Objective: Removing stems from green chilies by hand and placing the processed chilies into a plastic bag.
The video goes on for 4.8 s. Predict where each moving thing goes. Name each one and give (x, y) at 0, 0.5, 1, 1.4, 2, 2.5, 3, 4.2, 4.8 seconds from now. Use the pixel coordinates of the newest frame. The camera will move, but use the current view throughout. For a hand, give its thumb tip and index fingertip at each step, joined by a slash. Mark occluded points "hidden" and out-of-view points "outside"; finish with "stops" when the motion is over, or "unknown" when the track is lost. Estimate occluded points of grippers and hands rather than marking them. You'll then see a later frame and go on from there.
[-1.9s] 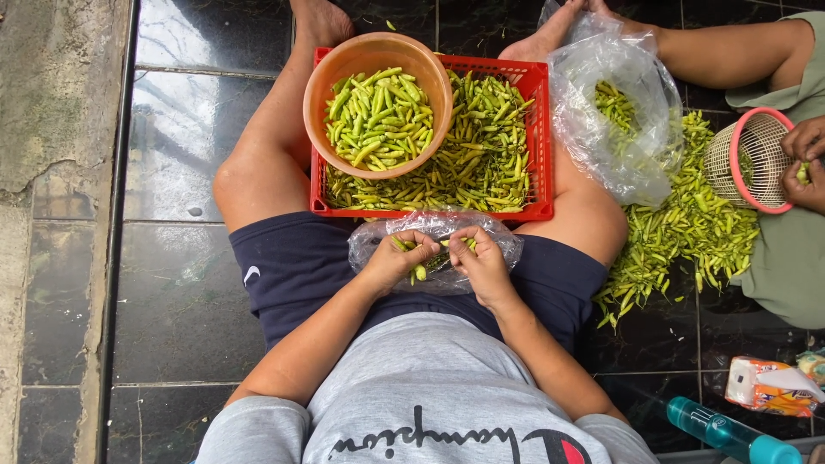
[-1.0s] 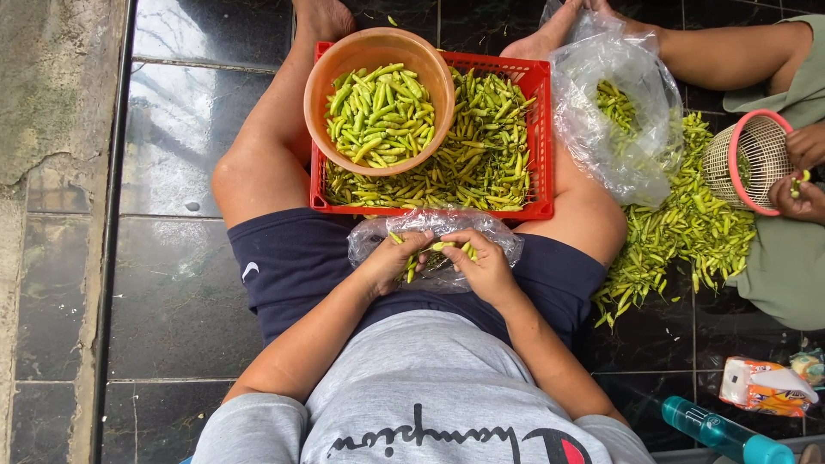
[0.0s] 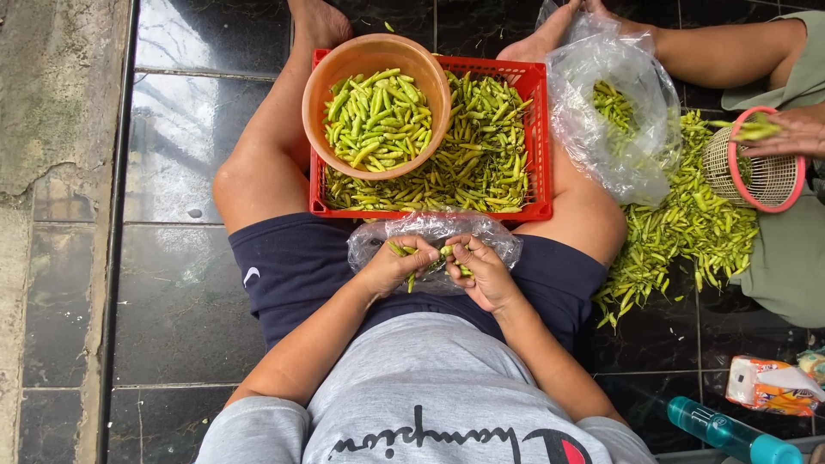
handful of destemmed green chilies: (462, 264) (464, 236) hidden hidden hidden hidden hidden hidden hidden
small bunch of green chilies: hidden hidden hidden hidden (448, 239) (444, 249) (448, 246) (468, 247) (466, 249)
right hand: (456, 244)/(448, 241) (462, 215)/(450, 212) (424, 109)/(433, 107) (408, 255)/(410, 245) (450, 238)/(450, 229) (448, 243)/(447, 241) stops

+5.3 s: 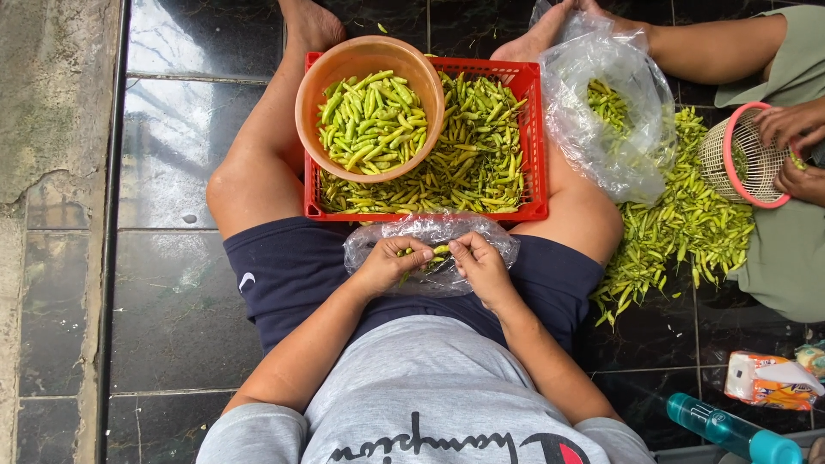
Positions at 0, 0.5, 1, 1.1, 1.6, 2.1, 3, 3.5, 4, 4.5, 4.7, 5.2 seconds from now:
small bunch of green chilies: (463, 255) (467, 253) (459, 255) (456, 256) hidden hidden (446, 247) (452, 258) (432, 268) (466, 257) stops
left hand: (432, 255)/(433, 252) (428, 246)/(427, 249) (434, 254)/(436, 252) (435, 256)/(435, 254) (433, 258)/(433, 261) (422, 242)/(442, 239) (432, 251)/(430, 263) (433, 254)/(431, 266) (418, 223)/(425, 230) (435, 251)/(434, 253) (436, 254)/(435, 254) (429, 249)/(429, 255)
right hand: (454, 242)/(452, 251) (473, 237)/(469, 238) (447, 250)/(445, 248) (448, 248)/(445, 249) (445, 252)/(440, 256) (456, 246)/(447, 243) (450, 241)/(445, 238) (449, 241)/(443, 245) (405, 278)/(412, 268) (444, 254)/(443, 247) (447, 253)/(444, 248) (465, 244)/(456, 238)

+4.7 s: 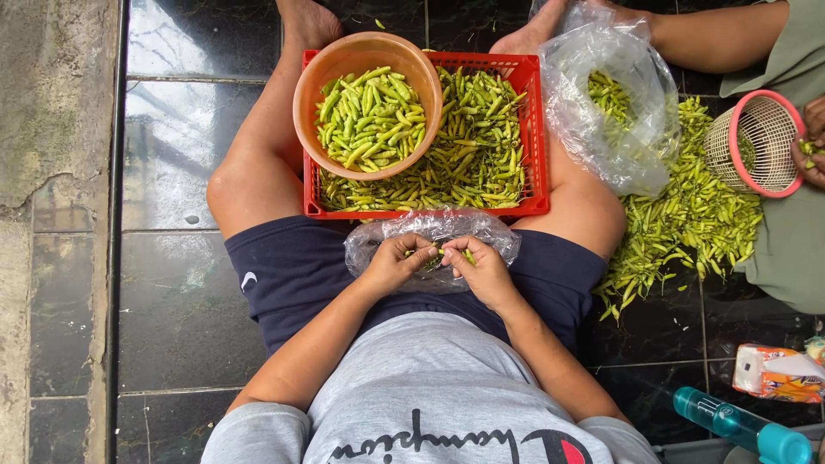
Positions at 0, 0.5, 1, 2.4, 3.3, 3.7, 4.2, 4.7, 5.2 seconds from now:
bunch of green chilies with stems: (409, 256) (407, 261) hidden (410, 258) (410, 265) (410, 269) (411, 273) (410, 274) (410, 263)
small bunch of green chilies: (468, 256) (468, 260) (439, 259) (466, 247) (456, 264) (461, 256) (464, 252) (467, 247) (461, 259)
left hand: (435, 252)/(435, 252) (428, 247)/(429, 253) (430, 272)/(433, 266) (436, 263)/(436, 258) (438, 263)/(441, 265) (413, 225)/(442, 239) (412, 222)/(440, 254) (432, 251)/(433, 258) (438, 254)/(431, 252)
right hand: (447, 251)/(444, 246) (464, 241)/(455, 236) (415, 265)/(415, 257) (445, 244)/(444, 239) (450, 240)/(448, 250) (448, 249)/(444, 236) (421, 264)/(414, 260) (447, 242)/(444, 239) (440, 258)/(442, 251)

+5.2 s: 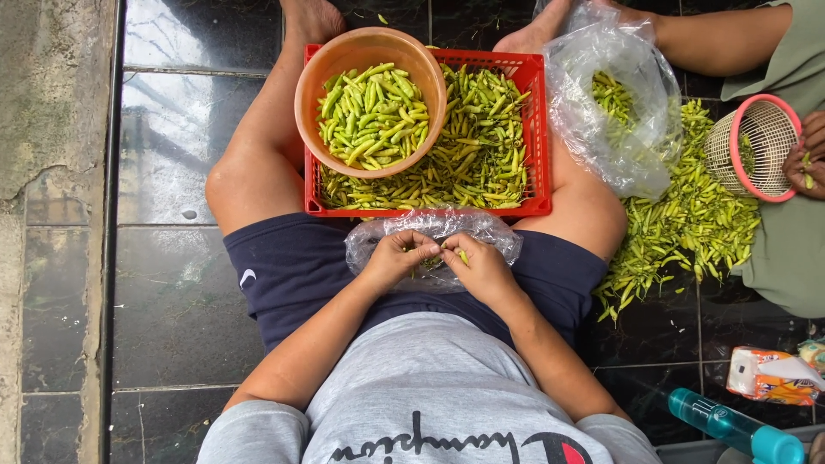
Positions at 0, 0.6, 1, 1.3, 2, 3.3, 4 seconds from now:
bunch of green chilies with stems: (411, 260) (409, 267) (401, 261) (401, 260) (403, 267) (402, 276) (410, 273)
small bunch of green chilies: (463, 256) (460, 257) (468, 237) (465, 260) (444, 255) (458, 272) (441, 261)
left hand: (440, 252)/(433, 249) (431, 246)/(432, 250) (419, 226)/(419, 243) (412, 217)/(434, 230) (416, 222)/(425, 245) (431, 248)/(428, 254) (424, 236)/(427, 243)
right hand: (442, 255)/(444, 249) (443, 257)/(443, 250) (450, 237)/(451, 232) (458, 239)/(451, 238) (417, 256)/(413, 248) (443, 249)/(437, 243) (416, 261)/(420, 263)

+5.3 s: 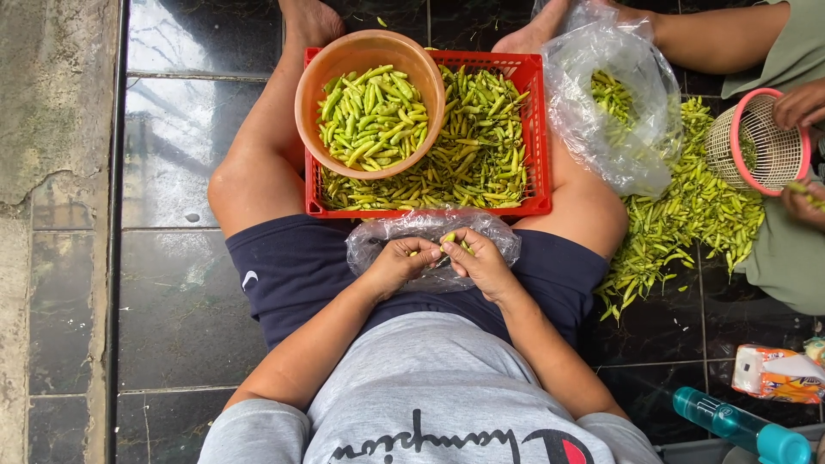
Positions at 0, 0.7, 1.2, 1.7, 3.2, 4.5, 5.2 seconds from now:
small bunch of green chilies: (459, 244) (469, 252) (458, 258) (456, 266) (464, 251) (473, 258) (437, 255)
left hand: (438, 253)/(438, 253) (438, 254)/(438, 255) (413, 203)/(428, 215) (423, 213)/(434, 226) (400, 214)/(439, 242) (432, 239)/(433, 251) (391, 215)/(440, 237)
right hand: (443, 242)/(443, 239) (467, 233)/(455, 230) (432, 256)/(434, 249) (434, 261)/(435, 254) (440, 243)/(433, 242) (464, 233)/(455, 232) (413, 256)/(416, 256)

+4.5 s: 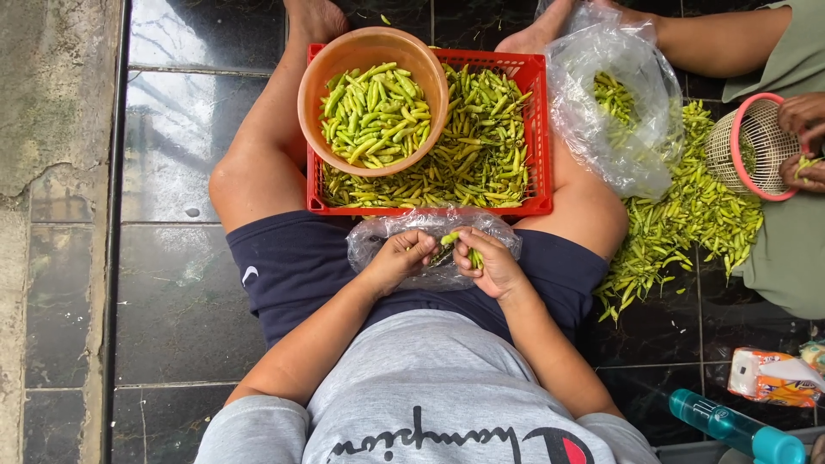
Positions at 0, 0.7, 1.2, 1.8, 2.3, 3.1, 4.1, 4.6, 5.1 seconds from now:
small bunch of green chilies: (473, 256) (437, 254) (463, 250) (463, 258) (462, 262) (453, 258) (473, 246) (471, 254) (445, 263)
left hand: (433, 237)/(433, 249) (392, 213)/(440, 236) (425, 224)/(439, 240) (437, 246)/(439, 256) (438, 252)/(440, 261) (393, 209)/(405, 211) (444, 247)/(443, 250) (436, 242)/(438, 246) (390, 206)/(442, 230)
right hand: (464, 232)/(455, 231) (413, 255)/(416, 254) (444, 233)/(442, 231) (450, 232)/(446, 235) (452, 233)/(442, 240) (428, 257)/(430, 252) (445, 244)/(457, 241) (469, 224)/(469, 234) (424, 262)/(420, 257)

